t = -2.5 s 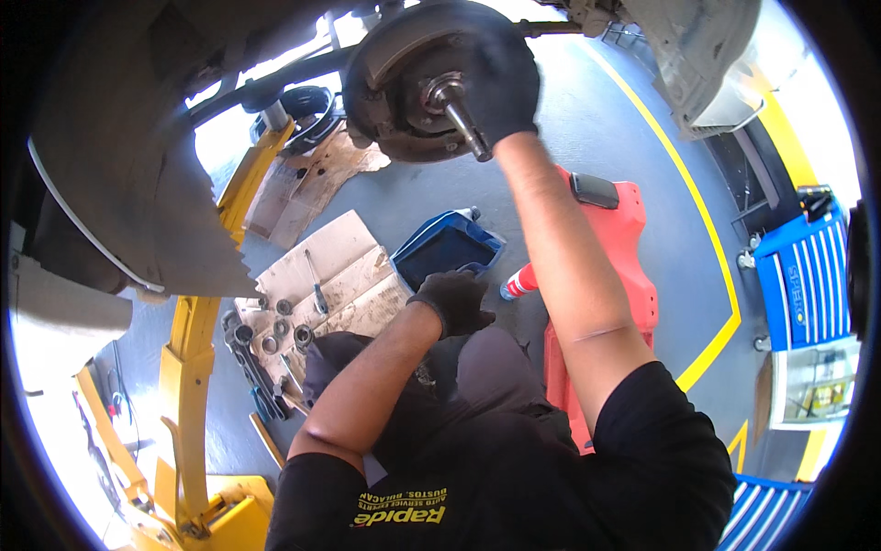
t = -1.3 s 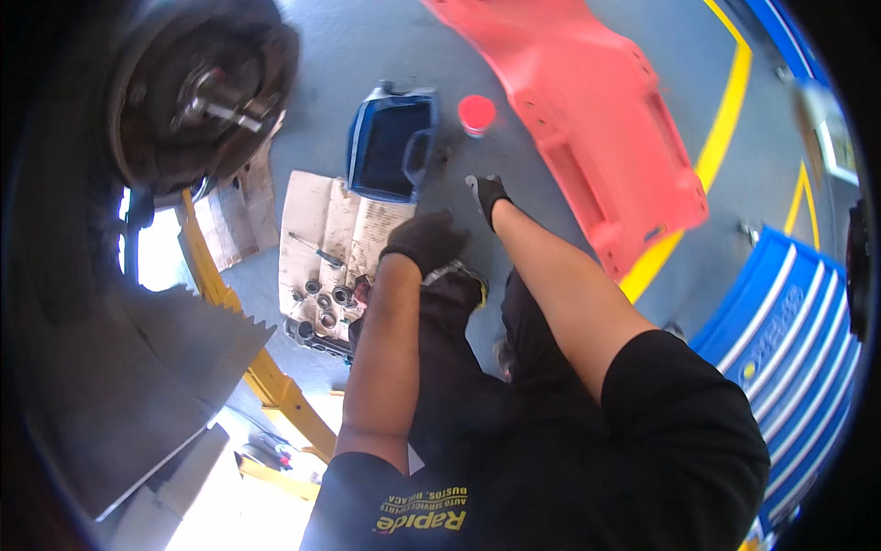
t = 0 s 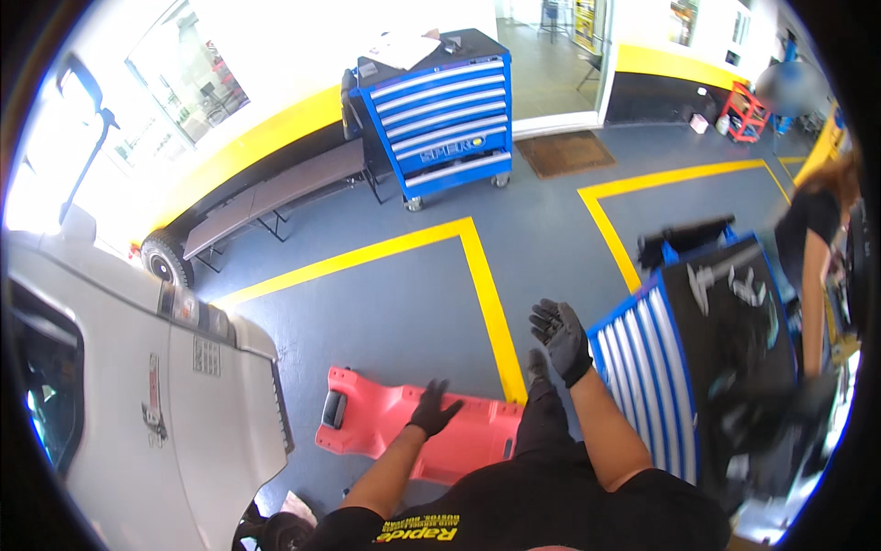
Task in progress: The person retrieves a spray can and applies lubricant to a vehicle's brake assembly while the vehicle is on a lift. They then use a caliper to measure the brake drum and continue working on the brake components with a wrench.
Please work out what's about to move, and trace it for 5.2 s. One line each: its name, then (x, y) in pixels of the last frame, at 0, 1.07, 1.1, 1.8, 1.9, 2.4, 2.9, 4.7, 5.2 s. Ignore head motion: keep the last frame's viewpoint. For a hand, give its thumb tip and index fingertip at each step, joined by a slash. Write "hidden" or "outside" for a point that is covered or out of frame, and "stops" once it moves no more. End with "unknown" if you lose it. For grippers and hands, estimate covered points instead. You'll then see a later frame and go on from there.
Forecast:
steel vernier caliper: (727, 264) (727, 264) (727, 264) (727, 264) (727, 264) (727, 264) (727, 264) (366, 39) (272, 55)
left hand: (459, 405)/(444, 381) (402, 129)/(394, 130) (399, 110)/(390, 111) (387, 77)/(385, 81) (387, 81)/(385, 84) (401, 90)/(397, 92) (557, 175)/(559, 185) unknown
right hand: (562, 309)/(542, 308) (484, 65)/(482, 68) (484, 53)/(481, 56) (424, 20)/(422, 21) (426, 24)/(421, 20) (475, 38)/(468, 39) (494, 81)/(486, 84) (354, 63)/(306, 69) (237, 59)/(196, 73)

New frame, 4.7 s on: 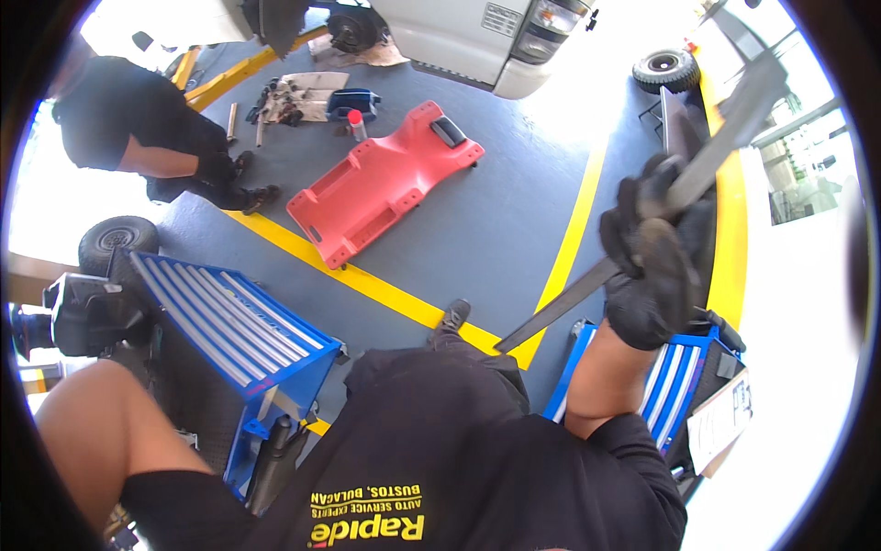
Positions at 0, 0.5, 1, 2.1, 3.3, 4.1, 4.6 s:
steel vernier caliper: (661, 214) (664, 61) (566, 46) (648, 156) (666, 49) (633, 16) outside
right hand: (649, 206)/(677, 126) outside (575, 83)/(564, 64) (652, 136)/(648, 139) (664, 43)/(666, 49) (635, 8)/(638, 13) outside

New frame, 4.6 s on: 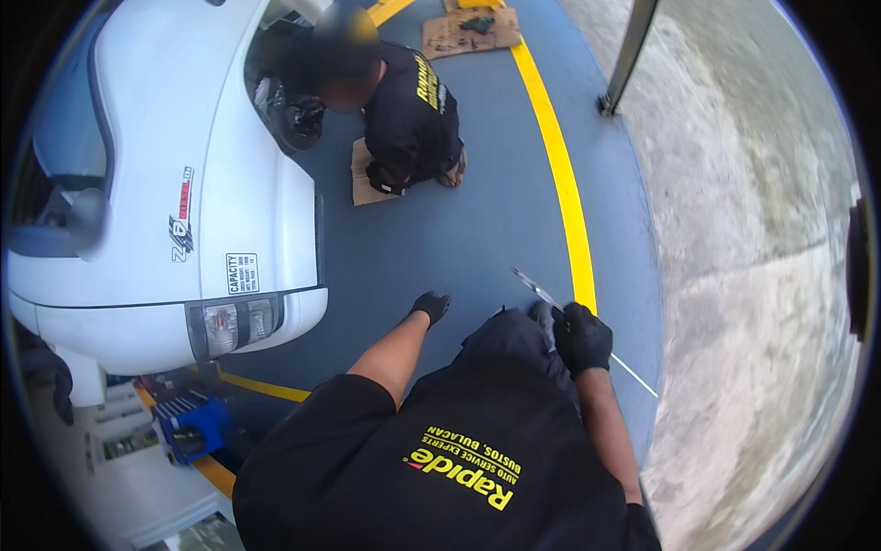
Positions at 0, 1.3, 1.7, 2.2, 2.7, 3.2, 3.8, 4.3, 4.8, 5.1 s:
steel vernier caliper: (567, 317) outside outside (307, 29) (303, 39) (298, 49) (315, 37) (324, 29) (313, 35) (316, 31)
left hand: (449, 301)/(439, 300) outside (328, 15)/(319, 22) (306, 65)/(306, 65) (304, 79)/(303, 79) (313, 83)/(312, 82) (322, 79)/(321, 77) (322, 75)/(322, 74) (307, 77)/(307, 76) (327, 68)/(325, 77)
right hand: (560, 317)/(570, 322) outside outside (301, 9)/(302, 14) (298, 27)/(295, 29) (293, 47)/(291, 49) (306, 30)/(303, 32) (319, 14)/(319, 18) (310, 22)/(311, 25) (307, 16)/(308, 19)

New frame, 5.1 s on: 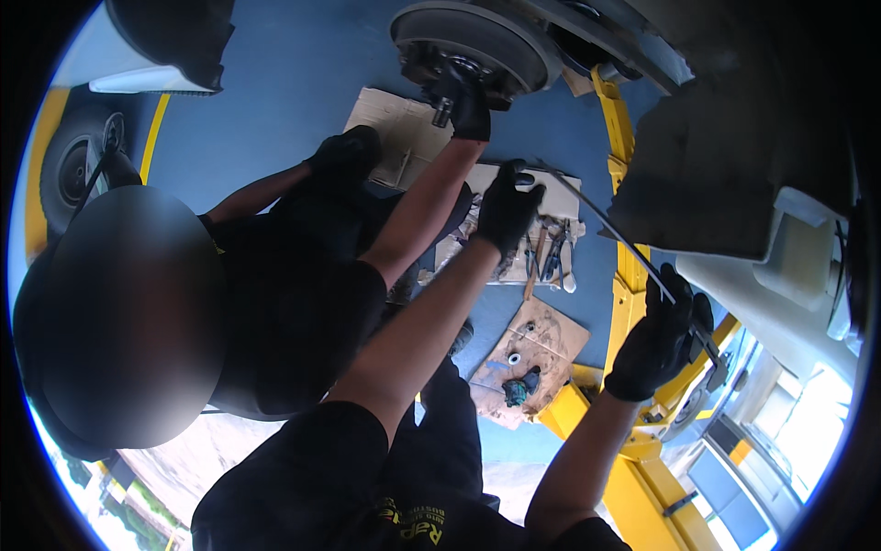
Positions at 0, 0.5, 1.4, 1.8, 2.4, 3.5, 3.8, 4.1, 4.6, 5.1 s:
steel vernier caliper: (640, 259) (623, 251) (658, 152) (639, 121) (556, 108) outside outside outside outside outside
left hand: (544, 187)/(533, 168) (555, 189)/(546, 159) (498, 270)/(491, 258) (506, 269)/(503, 254) (557, 130)/(553, 100) outside outside outside outside outside
right hand: (686, 306)/(687, 283) (650, 289)/(657, 271) (684, 146)/(704, 131) (675, 100)/(682, 89) (528, 71)/(587, 18) (550, 308)/(556, 298) (549, 313)/(556, 304) (547, 320)/(554, 311) (541, 311)/(548, 302) (541, 306)/(547, 296)

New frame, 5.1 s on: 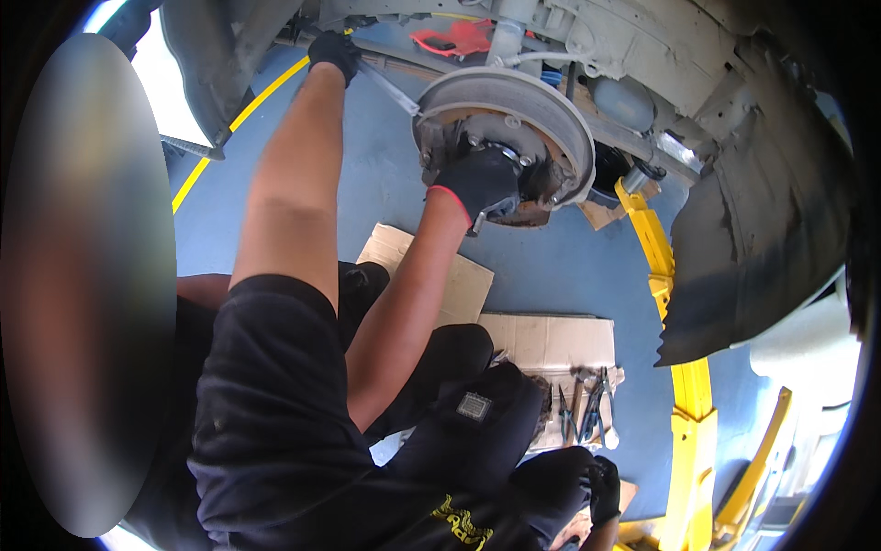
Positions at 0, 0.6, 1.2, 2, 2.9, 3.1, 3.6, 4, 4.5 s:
steel vernier caliper: (362, 67) (363, 93) (550, 459) (580, 312) (580, 297) (581, 287) (582, 282) (580, 283) (575, 308)
left hand: (353, 47)/(347, 51) (382, 58)/(387, 65) (552, 466)/(563, 446) (553, 249)/(556, 246) (548, 240)/(551, 231) (552, 234)/(554, 227) (552, 236)/(553, 229) (551, 235)/(556, 228) (562, 269)/(565, 258)
right hand: (592, 471)/(597, 458) (603, 465)/(608, 448) (596, 486)/(621, 467) (585, 336)/(588, 324) (583, 316)/(591, 313) (586, 310)/(592, 306) (591, 307)/(595, 301) (588, 308)/(594, 303) (580, 341)/(585, 339)

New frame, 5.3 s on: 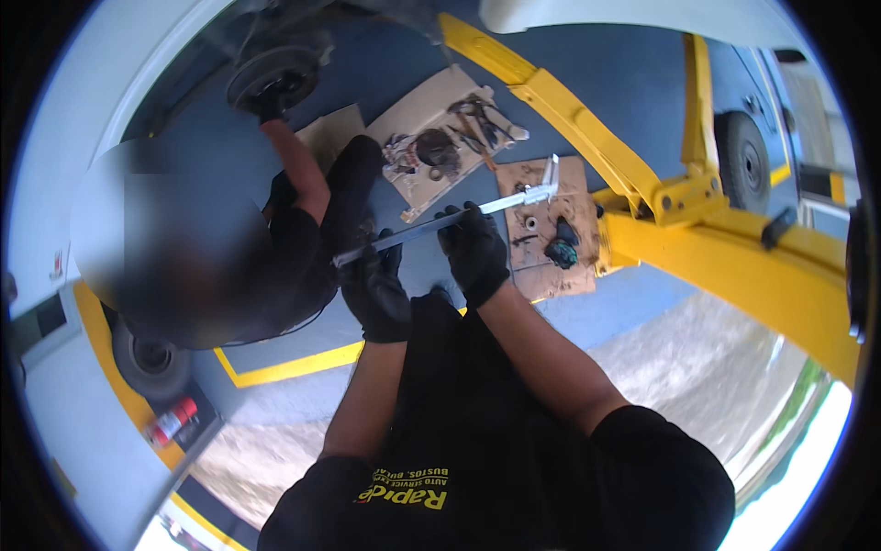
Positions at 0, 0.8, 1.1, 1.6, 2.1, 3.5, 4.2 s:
steel vernier caliper: (461, 216) (574, 504) outside outside outside (684, 473) (775, 380)
left hand: (374, 253)/(369, 239) (443, 505)/(429, 467) outside outside outside (693, 441)/(702, 428) (783, 359)/(786, 348)
right hand: (479, 208)/(469, 205) (624, 495)/(632, 485) (628, 547)/(633, 536) outside outside (683, 468)/(689, 460) (773, 368)/(774, 367)

